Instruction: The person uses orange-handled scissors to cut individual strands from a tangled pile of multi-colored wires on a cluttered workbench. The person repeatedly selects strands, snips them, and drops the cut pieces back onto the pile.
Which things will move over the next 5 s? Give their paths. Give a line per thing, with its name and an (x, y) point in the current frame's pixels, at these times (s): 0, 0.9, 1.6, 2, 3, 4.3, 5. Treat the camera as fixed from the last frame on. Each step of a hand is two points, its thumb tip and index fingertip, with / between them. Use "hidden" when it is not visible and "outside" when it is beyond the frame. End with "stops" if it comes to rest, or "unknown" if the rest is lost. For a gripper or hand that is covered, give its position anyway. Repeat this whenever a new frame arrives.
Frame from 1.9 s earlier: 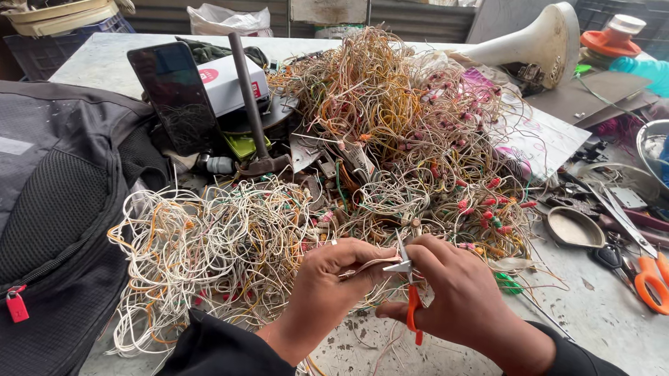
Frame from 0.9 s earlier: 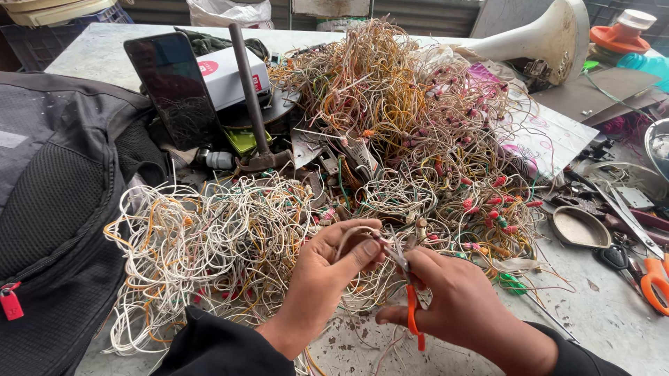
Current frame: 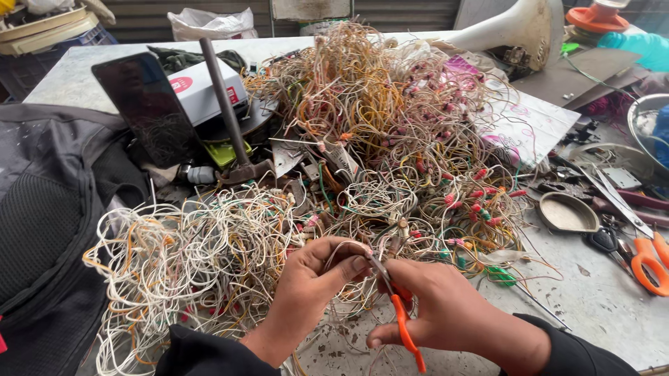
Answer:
white wire piece with pink connector: (355, 244) (358, 248) (360, 255) (361, 251) (356, 250) (344, 241) (343, 238)
left hand: (358, 261)/(366, 252) (370, 270)/(369, 262) (368, 277)/(368, 267) (369, 272)/(367, 261) (369, 269)/(367, 256) (338, 242)/(336, 233) (333, 241)/(341, 232)
right hand: (373, 345)/(392, 295) (373, 333)/(403, 301) (370, 353)/(385, 297) (368, 342)/(393, 312) (371, 341)/(400, 301) (373, 327)/(398, 298) (373, 360)/(391, 319)

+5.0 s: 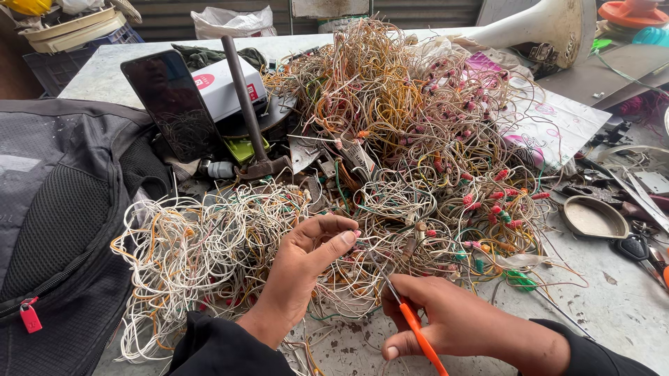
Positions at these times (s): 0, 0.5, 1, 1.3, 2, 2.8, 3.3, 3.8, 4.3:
orange-handled scissors: (406, 310) (416, 296) (406, 316) (409, 320) (412, 309) (413, 309) (418, 288) (409, 297) (408, 294)
white wire piece with pink connector: (358, 235) (362, 241) (349, 231) (350, 231) (378, 254) (385, 256) (328, 198) hidden hidden
left hand: (348, 238)/(355, 229) (351, 240)/(353, 235) (341, 231)/(358, 224) (349, 237)/(354, 224) (379, 265)/(375, 252) (383, 270)/(381, 257) (327, 219)/(321, 197) (364, 240)/(371, 225) (383, 255)/(383, 241)
right hand: (386, 357)/(405, 317) (394, 337)/(401, 303) (388, 365)/(402, 324) (404, 365)/(400, 332) (416, 341)/(403, 333) (398, 342)/(403, 324) (398, 317)/(404, 303) (406, 319)/(383, 304) (410, 314)/(385, 302)

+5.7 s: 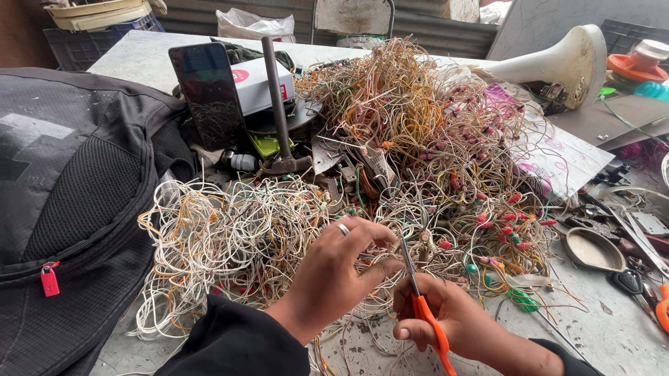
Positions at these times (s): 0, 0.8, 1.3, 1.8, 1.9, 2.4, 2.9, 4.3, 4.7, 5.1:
orange-handled scissors: (420, 304) (424, 308) (418, 309) (417, 324) (419, 329) (421, 325) (427, 305) (427, 312) stops
left hand: (400, 264)/(389, 239) (402, 272)/(399, 263) (399, 268)/(399, 263) (361, 216)/(358, 190) (378, 227)/(384, 199) (407, 242)/(409, 230) (393, 253)/(398, 241) (381, 249)/(389, 234) (379, 249)/(385, 231) (392, 263)/(401, 248)
right hand: (398, 332)/(399, 307) (409, 351)/(404, 313) (395, 347)/(406, 321) (400, 370)/(399, 331) outside/(401, 336) (427, 374)/(400, 339) (438, 334)/(404, 320) (415, 354)/(412, 323) (416, 356)/(414, 322) (417, 356)/(417, 318)

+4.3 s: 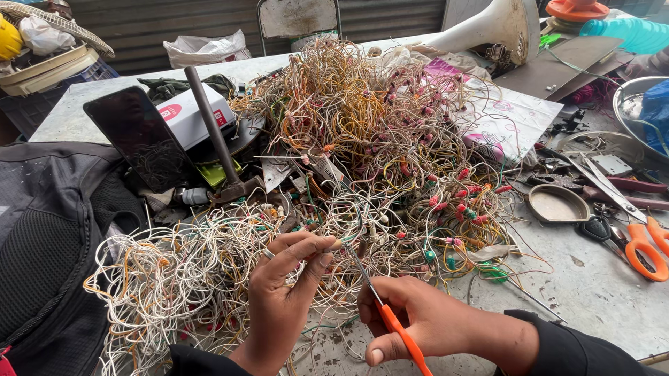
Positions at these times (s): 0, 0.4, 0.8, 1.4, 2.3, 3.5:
orange-handled scissors: (385, 311) (385, 311) (388, 310) (391, 310) (391, 308) (391, 299)
green and white wire strand: (350, 237) (351, 235) (360, 245) (370, 256) (347, 238) (339, 241)
left hand: (328, 258)/(332, 242) (327, 259)/(328, 239) (341, 270)/(345, 254) (354, 285)/(361, 269) (315, 251)/(317, 235) (320, 251)/(326, 241)
right hand: (371, 360)/(376, 324) (371, 362)/(377, 323) (372, 362)/(379, 318) (375, 361)/(383, 315) (405, 342)/(375, 331) (375, 337)/(376, 318)

